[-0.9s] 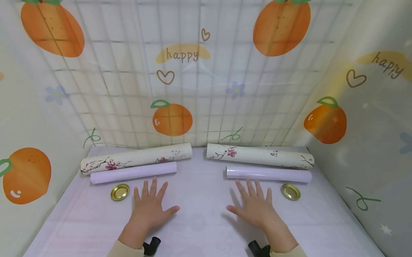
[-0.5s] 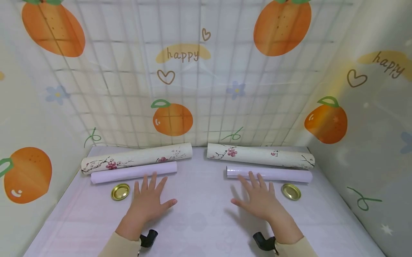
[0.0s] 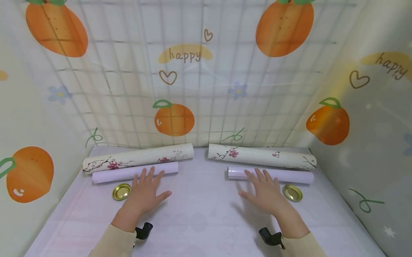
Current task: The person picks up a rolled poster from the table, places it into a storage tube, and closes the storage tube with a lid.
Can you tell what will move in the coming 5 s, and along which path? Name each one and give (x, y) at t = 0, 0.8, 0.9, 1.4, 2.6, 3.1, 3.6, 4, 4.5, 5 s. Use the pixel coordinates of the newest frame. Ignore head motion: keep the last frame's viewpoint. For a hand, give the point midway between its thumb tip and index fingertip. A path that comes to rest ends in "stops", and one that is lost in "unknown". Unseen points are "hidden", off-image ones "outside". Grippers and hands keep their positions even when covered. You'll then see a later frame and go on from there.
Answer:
left hand: (182, 179) (175, 168) (172, 167) (164, 162) (166, 168) (170, 169) (172, 170) (172, 171) (171, 171) (170, 167)
right hand: (253, 178) (262, 163) (263, 161) (268, 152) (263, 151) (259, 152) (257, 152) (254, 151) (252, 150) (255, 148)

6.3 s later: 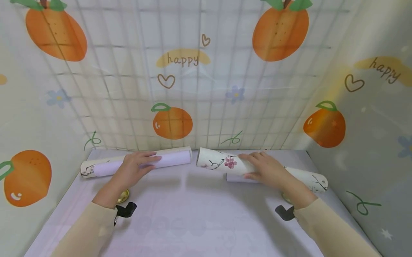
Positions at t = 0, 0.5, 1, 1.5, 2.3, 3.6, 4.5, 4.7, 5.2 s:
rolled lavender poster: (142, 163) (146, 166) (151, 167) (154, 168) (161, 170) (163, 170) (166, 171) (166, 170) (173, 173)
white floral storage tube: (261, 169) (256, 176) (252, 178) (249, 179) (248, 181) (251, 184) stops
left hand: (173, 162) (177, 165) (181, 167) (181, 168) (189, 171) (158, 160) (147, 161) (149, 162) (157, 166)
right hand: (253, 165) (248, 172) (244, 173) (243, 174) (239, 176) (242, 178) stops

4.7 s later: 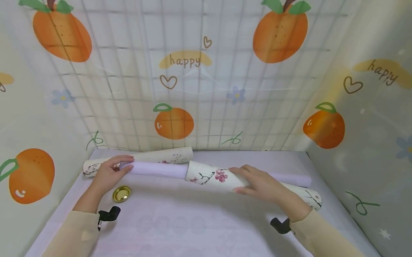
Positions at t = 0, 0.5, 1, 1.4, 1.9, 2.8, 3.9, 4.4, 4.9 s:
rolled lavender poster: (167, 170) (174, 173) (178, 175) (174, 175) (171, 175) (172, 175) (175, 175) (178, 174) hidden
left hand: (150, 162) (159, 165) (168, 170) (174, 170) (180, 172) (181, 169) (187, 170) (192, 173) (193, 175)
right hand: (244, 178) (243, 179) (240, 180) (239, 179) (238, 179) stops

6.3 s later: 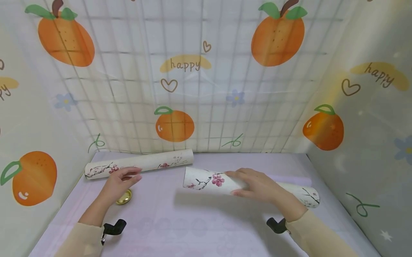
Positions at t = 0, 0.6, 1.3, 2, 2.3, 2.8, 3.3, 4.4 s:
round gold lid: (123, 196) (123, 196) (123, 194) (123, 195) (124, 194) (127, 187) (136, 180) (161, 169)
left hand: (157, 172) (146, 183) (145, 190) (146, 193) (146, 191) (149, 183) (158, 176) (179, 166)

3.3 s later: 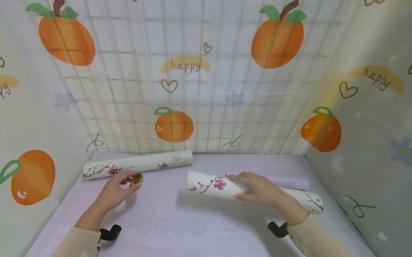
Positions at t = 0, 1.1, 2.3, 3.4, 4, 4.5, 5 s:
round gold lid: (136, 180) (161, 169) (182, 174) (183, 177) (183, 178) (183, 177) (184, 175)
left hand: (157, 176) (179, 166) (196, 169) (198, 173) stops

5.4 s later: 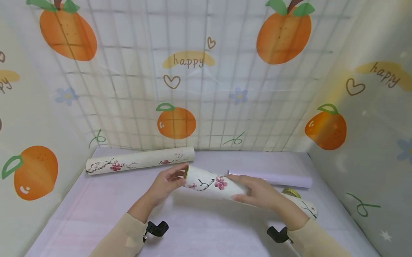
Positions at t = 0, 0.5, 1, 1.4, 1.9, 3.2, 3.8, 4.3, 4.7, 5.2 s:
white floral storage tube: (251, 193) (251, 194) (251, 194) (252, 190) (255, 182) (261, 162) (267, 161) (266, 162) (264, 162) (262, 161)
left hand: (202, 171) (201, 174) (200, 176) (200, 176) (201, 173) (177, 157) (166, 154) (162, 154) (159, 153) (158, 152)
right hand: (241, 185) (241, 186) (241, 186) (241, 184) (243, 178) (249, 159) (254, 156) stops

